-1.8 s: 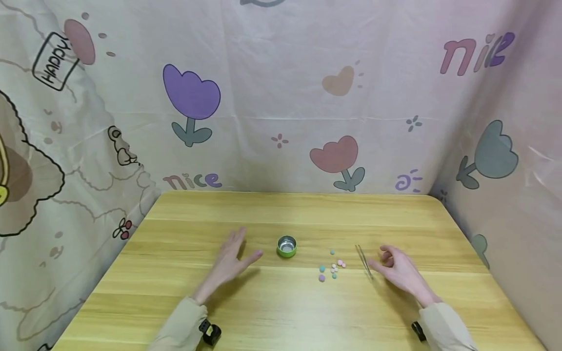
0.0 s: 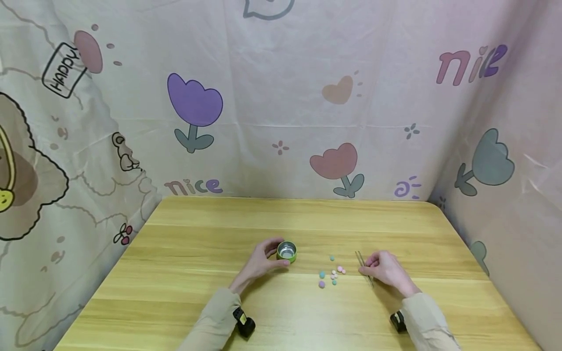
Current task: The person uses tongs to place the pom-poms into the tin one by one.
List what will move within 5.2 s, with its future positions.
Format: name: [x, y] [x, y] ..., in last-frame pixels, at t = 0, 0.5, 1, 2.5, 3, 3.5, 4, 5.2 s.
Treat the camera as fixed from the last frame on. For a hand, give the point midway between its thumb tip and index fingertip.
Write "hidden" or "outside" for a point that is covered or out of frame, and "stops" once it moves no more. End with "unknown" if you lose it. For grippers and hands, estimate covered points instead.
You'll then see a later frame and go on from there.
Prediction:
small green metal tin: [286, 253] [286, 252] [286, 255] [285, 267] [286, 268] [286, 267] hidden [286, 268]
left hand: [280, 254] [281, 254] [280, 256] [279, 270] stops
right hand: [361, 271] [361, 271] [361, 271] [356, 262] [355, 268] [357, 276] [354, 278] [349, 275]

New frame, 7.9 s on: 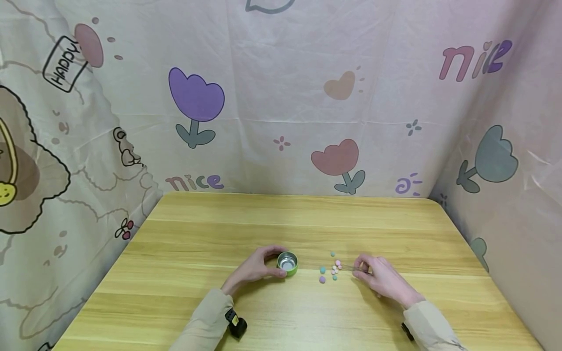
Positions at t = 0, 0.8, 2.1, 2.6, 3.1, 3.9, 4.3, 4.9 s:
thin metal tongs: [356, 269] [354, 263] [310, 256] [348, 262] [356, 270] stops
right hand: [351, 275] [348, 270] [306, 264] [340, 271] [349, 277] stops

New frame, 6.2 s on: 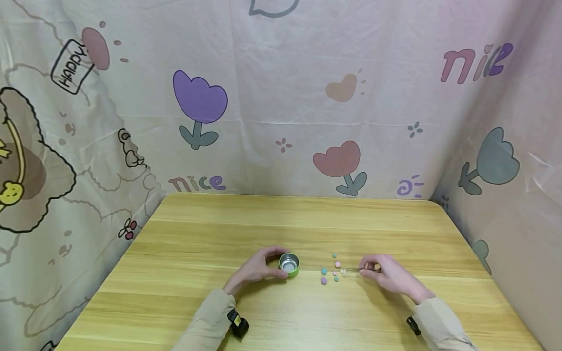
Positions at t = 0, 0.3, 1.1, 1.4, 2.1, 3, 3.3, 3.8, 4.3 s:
thin metal tongs: [360, 270] [354, 265] [308, 254] [308, 253] [340, 262] [357, 270] stops
pinkish white pom-pom: [342, 270] [337, 264] [291, 266] hidden hidden hidden hidden hidden hidden
right hand: [356, 276] [349, 271] [302, 260] [302, 260] [334, 269] [352, 276] stops

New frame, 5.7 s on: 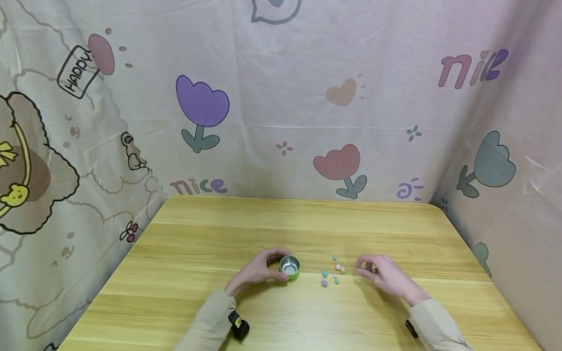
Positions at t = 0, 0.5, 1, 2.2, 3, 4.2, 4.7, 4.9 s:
thin metal tongs: [359, 269] [350, 264] [334, 260] [309, 258] [324, 262] [353, 278] stops
cream pom-pom: [343, 269] [333, 264] [317, 260] [293, 261] hidden hidden hidden hidden
right hand: [353, 273] [343, 270] [326, 266] [301, 264] [318, 269] [346, 284] stops

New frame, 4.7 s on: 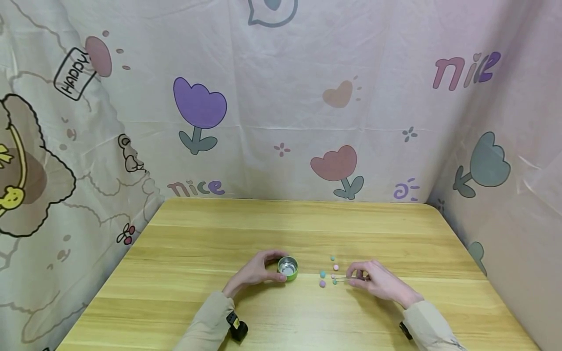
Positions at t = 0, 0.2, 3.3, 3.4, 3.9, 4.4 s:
thin metal tongs: [350, 278] [350, 278] [349, 275] [348, 273] [340, 269] [330, 264]
small teal pom-pom: [335, 282] [335, 282] [334, 278] [332, 276] [323, 271] [314, 266]
right hand: [343, 284] [343, 285] [344, 281] [342, 279] [331, 274] [322, 270]

